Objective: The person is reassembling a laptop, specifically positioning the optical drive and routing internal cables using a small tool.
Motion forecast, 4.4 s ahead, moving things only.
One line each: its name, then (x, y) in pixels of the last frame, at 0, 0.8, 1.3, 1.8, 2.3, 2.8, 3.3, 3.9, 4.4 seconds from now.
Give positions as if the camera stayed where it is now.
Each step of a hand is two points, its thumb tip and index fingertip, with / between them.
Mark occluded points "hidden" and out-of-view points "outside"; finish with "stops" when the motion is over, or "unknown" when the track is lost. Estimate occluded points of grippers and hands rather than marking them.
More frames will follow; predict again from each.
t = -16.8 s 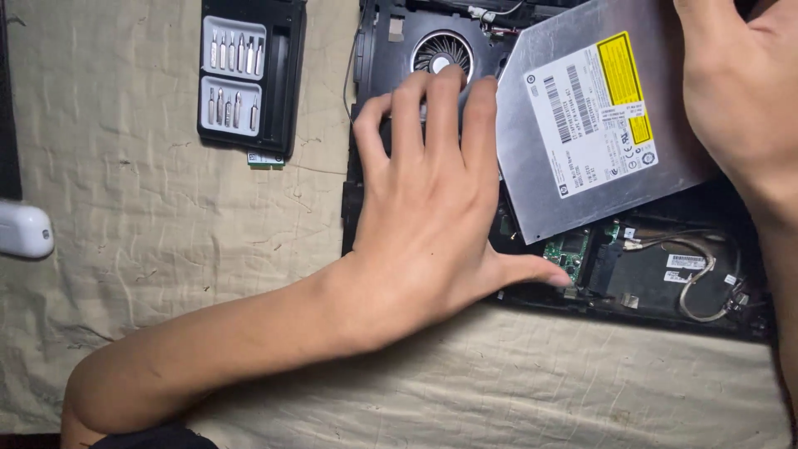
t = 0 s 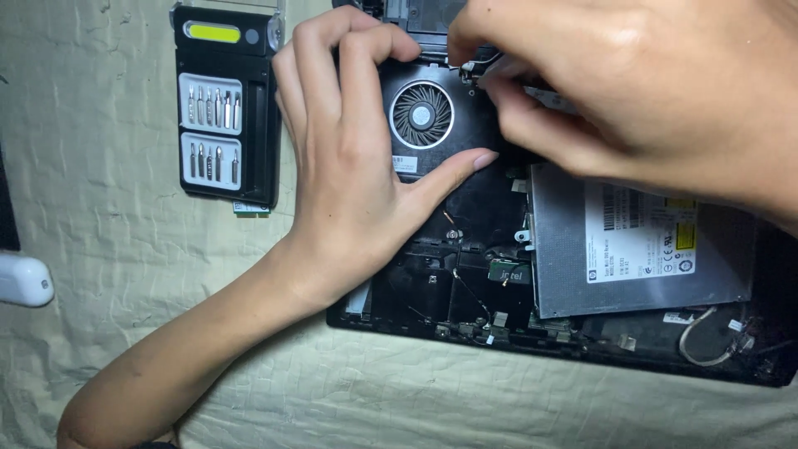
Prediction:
white precision screwdriver: (501, 66) outside (530, 18) outside outside outside outside (535, 2) (540, 6)
left hand: (502, 145)/(402, 55) (483, 144)/(380, 35) (382, 8)/outside outside (363, 5)/outside stops
right hand: (502, 80)/(481, 45) (486, 12)/(506, 15) (493, 32)/(509, 38) (505, 4)/(514, 4) (497, 9)/(509, 7) (498, 6)/(512, 3) (498, 9)/(511, 8) (492, 11)/(513, 10) (494, 11)/(515, 15)

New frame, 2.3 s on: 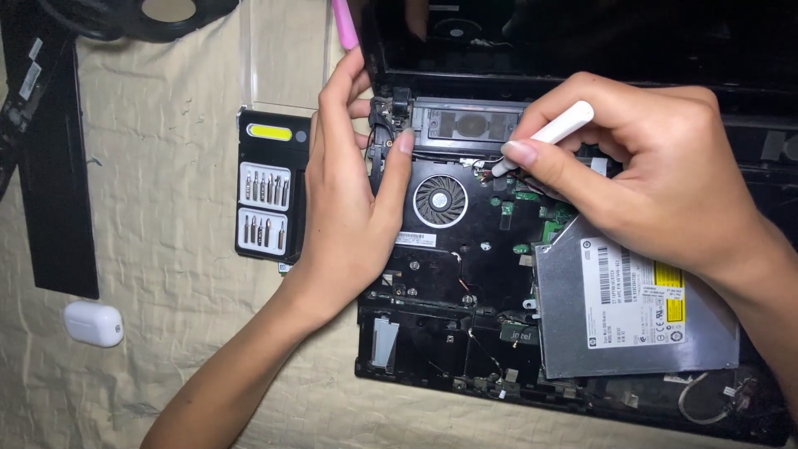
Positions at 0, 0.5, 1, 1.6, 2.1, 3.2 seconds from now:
white precision screwdriver: (540, 140) (543, 138) (541, 139) (540, 144) (544, 150) (519, 198)
right hand: (510, 146)/(520, 144) (511, 144)/(522, 141) (511, 146)/(521, 145) (506, 148)/(523, 148) (507, 150)/(524, 154) (484, 201)/(505, 193)

